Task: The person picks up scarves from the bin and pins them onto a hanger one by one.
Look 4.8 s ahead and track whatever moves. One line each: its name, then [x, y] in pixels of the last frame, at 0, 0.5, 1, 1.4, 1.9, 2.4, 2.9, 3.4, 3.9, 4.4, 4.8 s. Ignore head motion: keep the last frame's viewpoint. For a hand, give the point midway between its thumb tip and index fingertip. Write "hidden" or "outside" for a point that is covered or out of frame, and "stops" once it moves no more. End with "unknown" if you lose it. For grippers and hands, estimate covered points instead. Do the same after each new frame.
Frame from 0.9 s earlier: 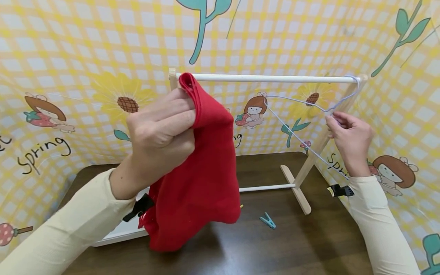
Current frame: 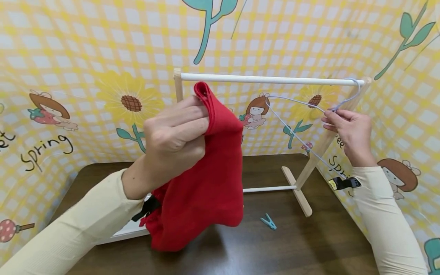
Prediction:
red fringed scarf: [204, 177] [205, 177] [206, 176] [208, 174] [211, 173] [216, 174] [223, 172] [228, 171] [241, 174] [253, 175] [251, 176]
light blue wire hanger: [322, 124] [320, 123] [320, 122] [322, 117] [320, 125] [310, 139] [296, 151] [284, 160] [277, 165] [279, 165] [283, 160]
left hand: [185, 132] [187, 132] [188, 131] [189, 128] [189, 125] [188, 125] [199, 124] [210, 120] [219, 118] [233, 120] [233, 123]
right hand: [316, 111] [315, 111] [316, 110] [319, 106] [317, 113] [306, 128] [291, 140] [279, 150] [272, 158] [273, 157] [278, 151]

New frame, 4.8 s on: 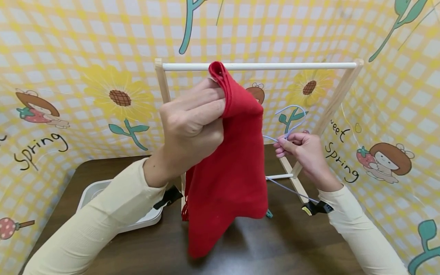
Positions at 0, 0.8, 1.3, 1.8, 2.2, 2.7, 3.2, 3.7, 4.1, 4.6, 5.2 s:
red fringed scarf: [229, 168] [231, 167] [234, 170] [235, 171] [239, 168] [248, 166] [252, 169] [246, 176] [244, 181] [242, 186] [242, 188]
light blue wire hanger: [274, 151] [275, 147] [276, 145] [276, 141] [280, 141] [287, 137] [287, 138] [273, 143] [269, 142] [264, 142] [261, 144]
left hand: [208, 113] [211, 118] [222, 120] [226, 120] [231, 116] [241, 109] [242, 114] [235, 123] [233, 134] [230, 140] [226, 145]
right hand: [269, 142] [270, 137] [270, 136] [270, 133] [269, 136] [270, 141] [270, 144] [264, 140] [262, 139] [260, 134] [258, 134]

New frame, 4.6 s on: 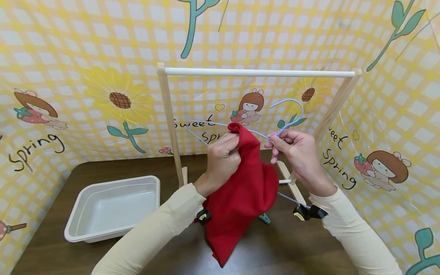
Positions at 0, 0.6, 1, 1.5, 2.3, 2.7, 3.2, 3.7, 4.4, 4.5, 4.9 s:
red fringed scarf: [241, 191] [241, 193] [241, 194] [241, 202] [245, 206] [245, 206] [244, 206] [239, 202] [227, 196] [227, 198] [227, 202]
light blue wire hanger: [264, 147] [261, 148] [259, 149] [256, 153] [261, 157] [259, 156] [258, 157] [258, 160] stops
left hand: [230, 145] [226, 149] [232, 147] [230, 154] [211, 172] [218, 172] [224, 181] [221, 174] [222, 155] [216, 159] [212, 159]
right hand: [260, 139] [258, 139] [255, 142] [253, 148] [260, 151] [259, 150] [257, 150] [259, 154] [258, 157] stops

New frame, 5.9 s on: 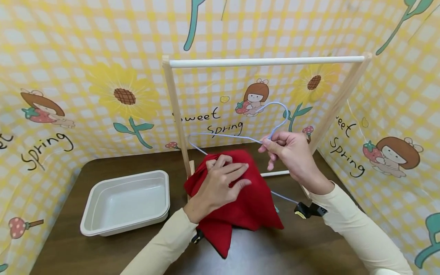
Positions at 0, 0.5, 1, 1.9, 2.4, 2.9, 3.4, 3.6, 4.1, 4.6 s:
left hand: [242, 174] [242, 182] [240, 161] [244, 153] [243, 149] [248, 164] [264, 188] [267, 194] [263, 183] [257, 170]

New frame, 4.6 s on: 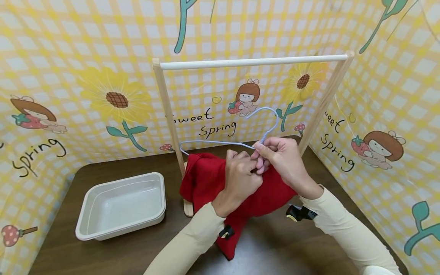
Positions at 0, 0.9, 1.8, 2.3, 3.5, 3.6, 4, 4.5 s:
red fringed scarf: [232, 198] [239, 202] [231, 203] [238, 201] [249, 203] [249, 202] [251, 195] [256, 189]
light blue wire hanger: [250, 154] [255, 154] [251, 156] [250, 160] [260, 154] [261, 154] [267, 146] [274, 141]
left hand: [250, 167] [253, 168] [258, 185] [263, 176] [191, 165] [189, 164] [202, 163] [211, 157]
right hand: [247, 150] [252, 148] [248, 150] [246, 154] [259, 147] [260, 145] [265, 137] [273, 133]

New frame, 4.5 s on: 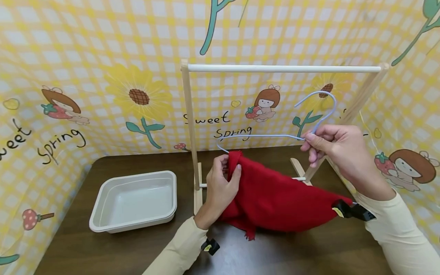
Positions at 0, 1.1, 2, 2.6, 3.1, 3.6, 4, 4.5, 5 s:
red fringed scarf: [274, 199] [272, 202] [275, 201] [271, 204] [269, 202] [268, 202] [275, 207] [282, 193] [297, 183]
light blue wire hanger: [297, 151] [303, 159] [305, 156] [301, 160] [292, 161] [284, 164] [290, 164] [312, 149] [336, 127]
left hand: [227, 161] [227, 163] [252, 173] [282, 188] [281, 180] [284, 177] [277, 183] [219, 171] [227, 176]
right hand: [297, 142] [300, 151] [305, 148] [301, 152] [291, 155] [282, 158] [289, 156] [310, 139] [338, 115]

